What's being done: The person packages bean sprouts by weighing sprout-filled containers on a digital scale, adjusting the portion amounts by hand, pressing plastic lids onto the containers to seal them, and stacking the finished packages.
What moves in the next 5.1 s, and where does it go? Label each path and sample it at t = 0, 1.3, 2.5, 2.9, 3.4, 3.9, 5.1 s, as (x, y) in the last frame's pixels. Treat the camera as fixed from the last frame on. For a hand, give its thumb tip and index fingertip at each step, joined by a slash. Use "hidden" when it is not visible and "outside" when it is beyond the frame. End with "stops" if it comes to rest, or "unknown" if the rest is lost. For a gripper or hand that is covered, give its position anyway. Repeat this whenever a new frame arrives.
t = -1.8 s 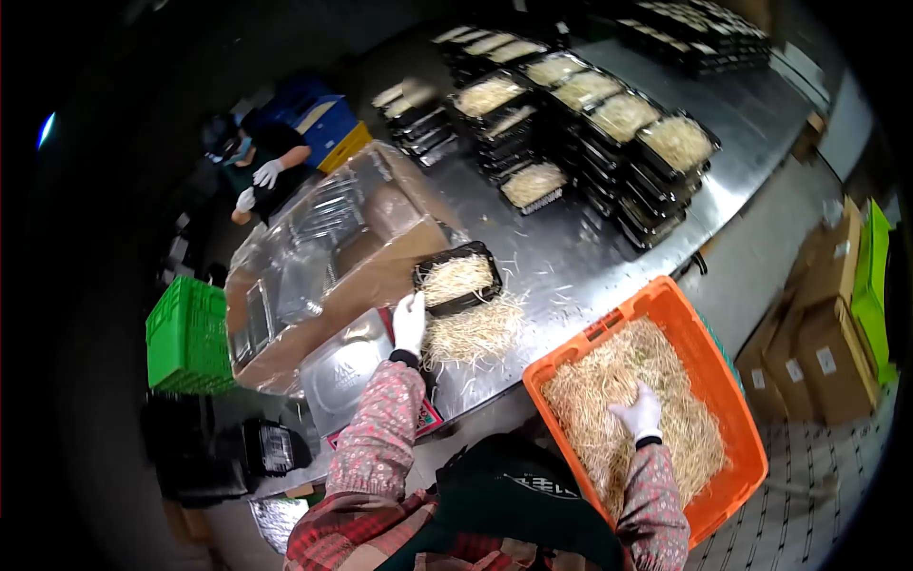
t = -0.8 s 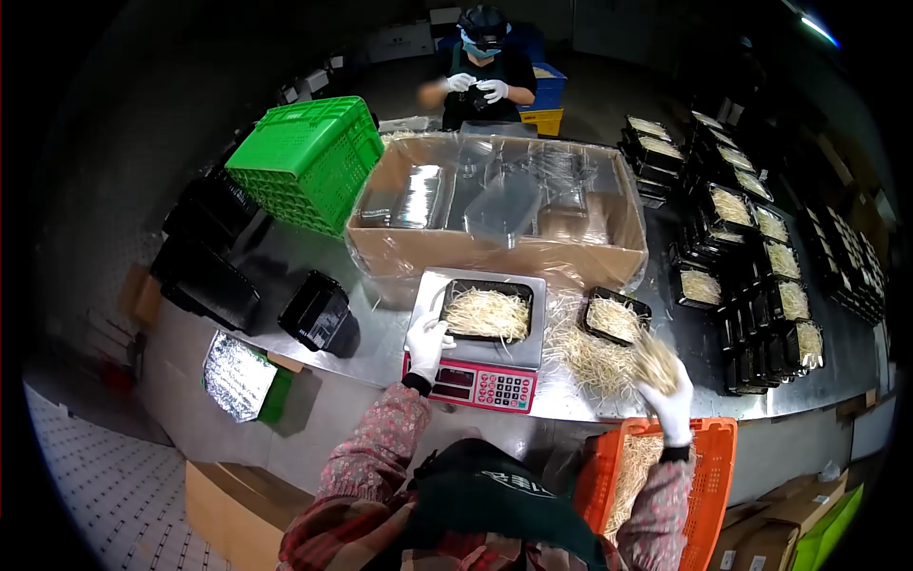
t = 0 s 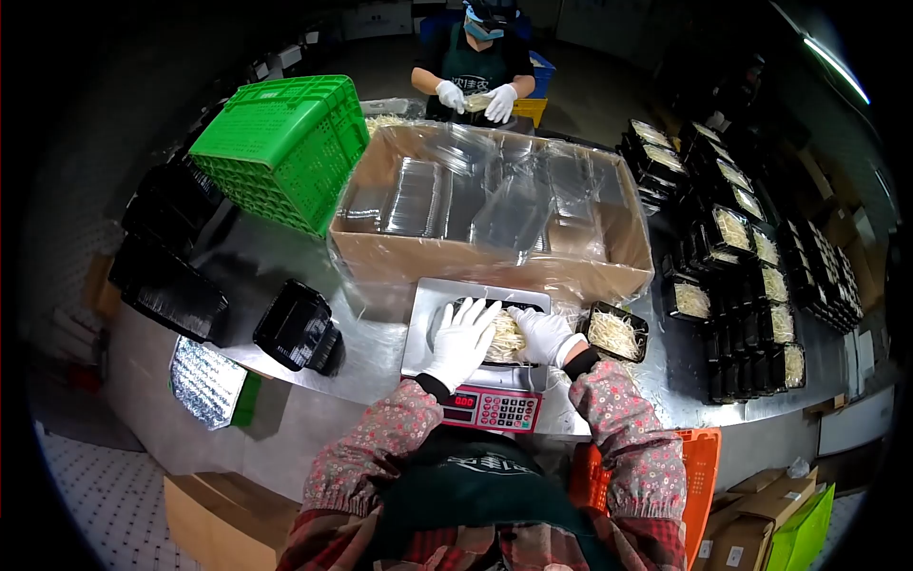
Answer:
black tray of bean sprouts: (499, 334) (506, 334) (502, 332) (502, 332) (511, 333) (519, 337) (525, 336)
clear plastic lid: (509, 217) (509, 217) (509, 217) (509, 217) (509, 217) (509, 217) (521, 248)
left hand: (490, 329)/(493, 304) (505, 346)/(498, 311) (427, 395)/(401, 382) (390, 349)/(368, 328) (508, 341)/(509, 312) (530, 358)/(525, 313) (483, 266)/(474, 243)
right hand: (519, 352)/(514, 311) (540, 354)/(539, 319) (595, 341)/(596, 323) (578, 333)/(580, 310) (562, 336)/(566, 334) (541, 366)/(544, 359) (539, 321)/(530, 306)

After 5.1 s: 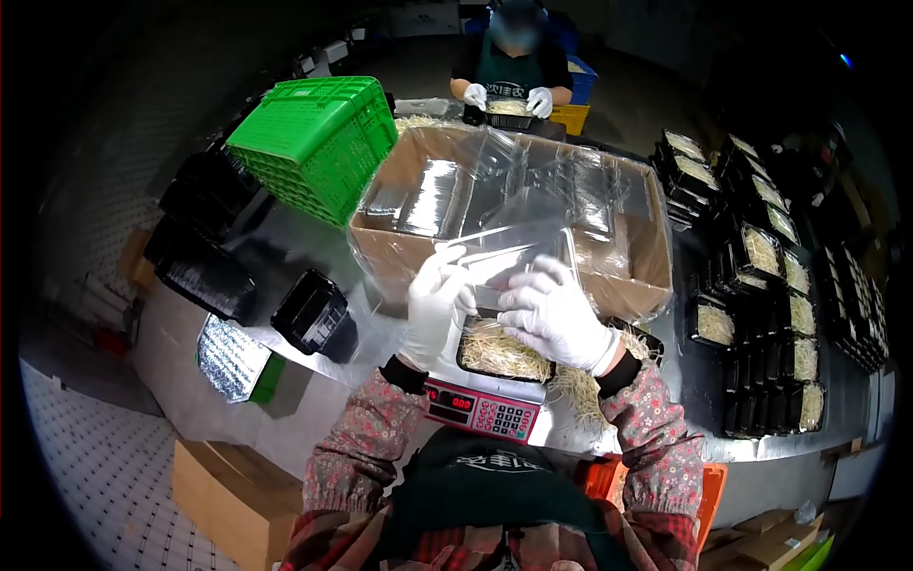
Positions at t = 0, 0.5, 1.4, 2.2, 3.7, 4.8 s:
black tray of bean sprouts: (505, 348) (505, 348) (506, 347) (506, 342) (723, 314) (722, 315)
black tray of bean sprouts: (636, 344) (636, 344) (636, 344) (636, 344) (636, 344) (469, 332)
clear plastic lid: (509, 257) (512, 344) (506, 345) (506, 341) (723, 313) (724, 313)
left hand: (464, 274)/(461, 249) (501, 377)/(503, 349) (464, 324)/(471, 317) (466, 356)/(463, 363) (592, 369)/(586, 351) (432, 351)/(419, 326)
right hand: (516, 334)/(504, 319) (576, 370)/(576, 353) (539, 316)/(543, 323) (547, 362)/(558, 371) (724, 328)/(720, 335) (457, 338)/(448, 305)

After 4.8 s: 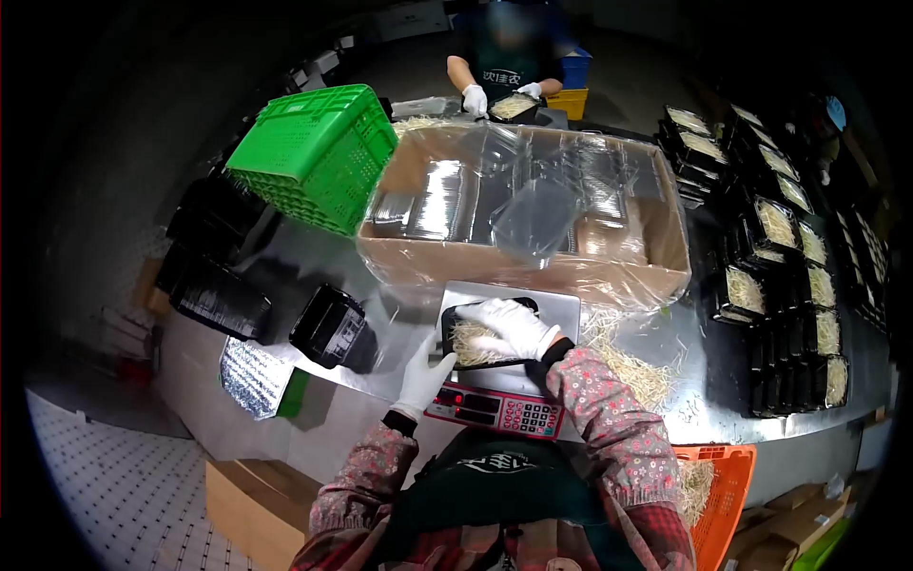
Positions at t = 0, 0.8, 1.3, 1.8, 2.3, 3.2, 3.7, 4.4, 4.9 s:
black tray of bean sprouts: (488, 334) (500, 324) (506, 336) (506, 336) (506, 336) (506, 336) (506, 336) (494, 328) (500, 321)
handful of bean sprouts: hidden hidden hidden hidden (685, 506) (675, 509) (658, 503) (625, 363) hidden
left hand: (452, 357)/(437, 332) (514, 342)/(529, 313) (661, 500)/(697, 481) (641, 495)/(674, 491) (645, 512)/(655, 509) (657, 507)/(676, 507) (664, 500)/(675, 490) (446, 311)/(440, 290) (472, 317)/(467, 291)
right hand: (475, 343)/(463, 311) (510, 364)/(533, 327) (634, 515)/(678, 514) (643, 524)/(684, 512) (675, 520)/(690, 508) (669, 525)/(674, 519) (636, 511)/(680, 502) (630, 388)/(646, 338) (471, 341)/(474, 299)

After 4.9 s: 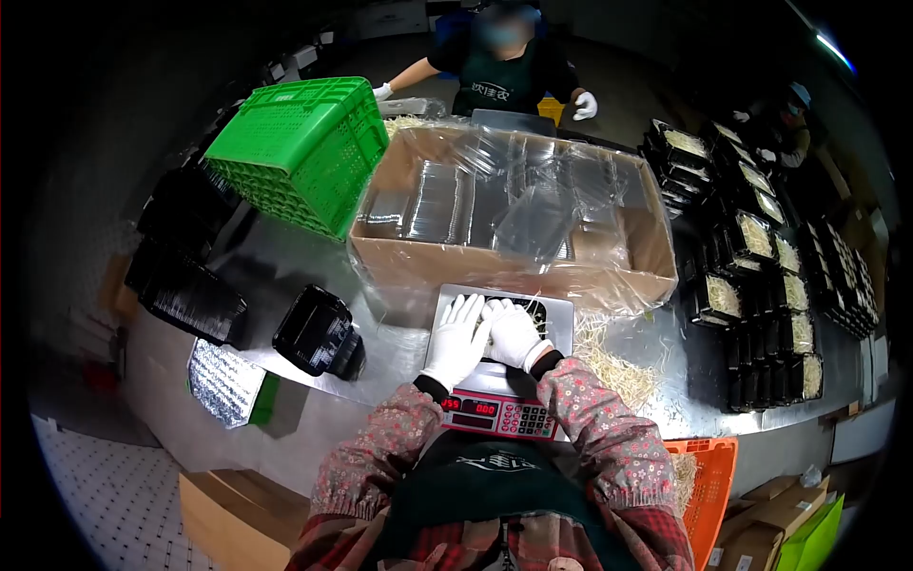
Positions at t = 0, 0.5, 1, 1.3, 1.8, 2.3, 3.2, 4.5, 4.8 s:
black tray of bean sprouts: (502, 325) (499, 330) (507, 326) (499, 326) (504, 328) (517, 328) (523, 343) (442, 330) (453, 342)
left hand: (481, 322)/(475, 296) (486, 327)/(483, 305) (480, 320)/(473, 299) (419, 299)/(420, 283) (508, 329)/(500, 300) (515, 329)/(501, 294) (511, 339)/(506, 314) (465, 338)/(453, 311) (478, 351)/(467, 320)
right hand: (477, 346)/(480, 304) (501, 349)/(494, 304) (597, 316)/(591, 306) (591, 341)/(596, 313) (535, 342)/(540, 314) (579, 330)/(594, 325) (549, 349)/(548, 336) (484, 394)/(494, 350) (591, 331)/(604, 309)

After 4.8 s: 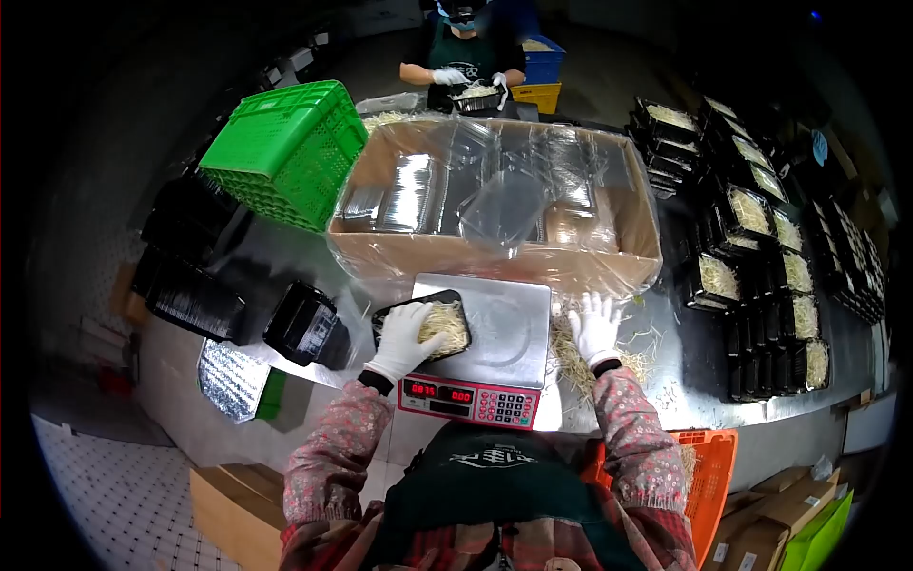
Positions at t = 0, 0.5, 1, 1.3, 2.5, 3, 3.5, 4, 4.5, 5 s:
black tray of bean sprouts: (424, 328) (482, 329) (483, 330) (483, 331) (485, 333) (487, 337) (487, 335) (481, 331) (490, 339) (716, 294)
clear plastic lid: (502, 211) (502, 211) (502, 211) (504, 208) (484, 327) (486, 336) (486, 334) (480, 329) (492, 337) (719, 292)
left hand: (443, 337)/(432, 307) (464, 336)/(454, 307) (457, 334)/(454, 312) (425, 332)/(420, 308) (443, 301)/(435, 292) (447, 317)/(450, 310) (449, 358)/(446, 359) (494, 358)/(513, 372) (494, 368)/(502, 389) (503, 362)/(514, 365)
right hand: (568, 315)/(582, 293) (481, 334)/(486, 299) (484, 324)/(482, 288) (532, 236)/(516, 216) (523, 300)/(526, 290) (517, 301)/(521, 308) (525, 355)/(538, 354) (486, 302)/(503, 287) (502, 315)/(503, 308) (727, 314)/(725, 314)

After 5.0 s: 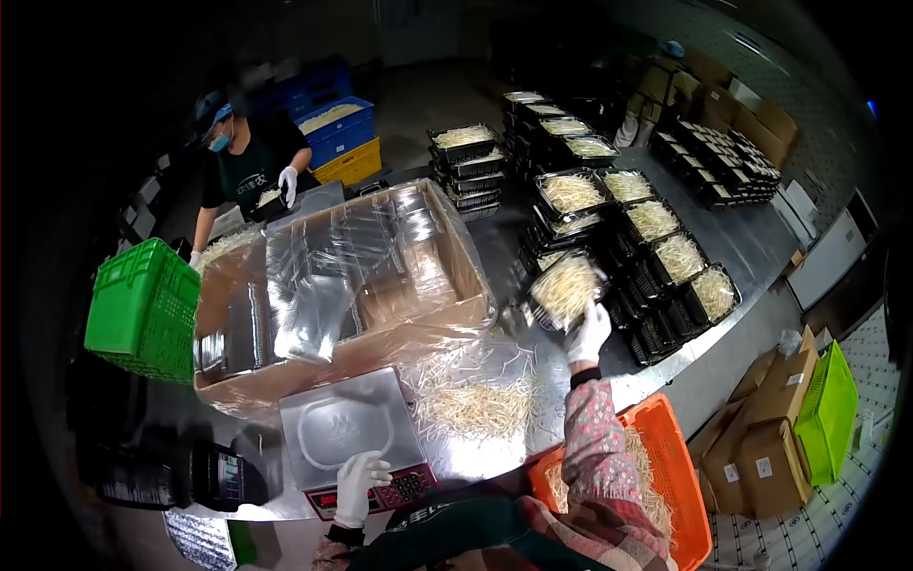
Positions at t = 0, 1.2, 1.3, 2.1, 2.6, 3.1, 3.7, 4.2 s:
black tray of bean sprouts: (566, 288) (581, 265) stops
black plastic tray: hidden hidden hidden (221, 464) (211, 473) (190, 464) (423, 403) (494, 388)
clear plastic lid: (566, 287) (582, 263) stops
handful of bean sprouts: hidden hidden hidden hidden (444, 390) (470, 391) (539, 377) (496, 394)
left hand: (365, 458)/(379, 456) (330, 421)/(312, 406) (332, 412)/(307, 396) (251, 473)/(220, 470) (225, 500)/(217, 494) (206, 491)/(200, 487) (399, 440)/(409, 432) (469, 417)/(478, 411)
right hand: (586, 303)/(585, 303) (578, 267)/(590, 251) (564, 266)/(575, 248) (468, 425)/(472, 369) (452, 399)/(446, 374) (480, 398)/(480, 379) (541, 389)/(540, 368) (598, 388)/(603, 363)

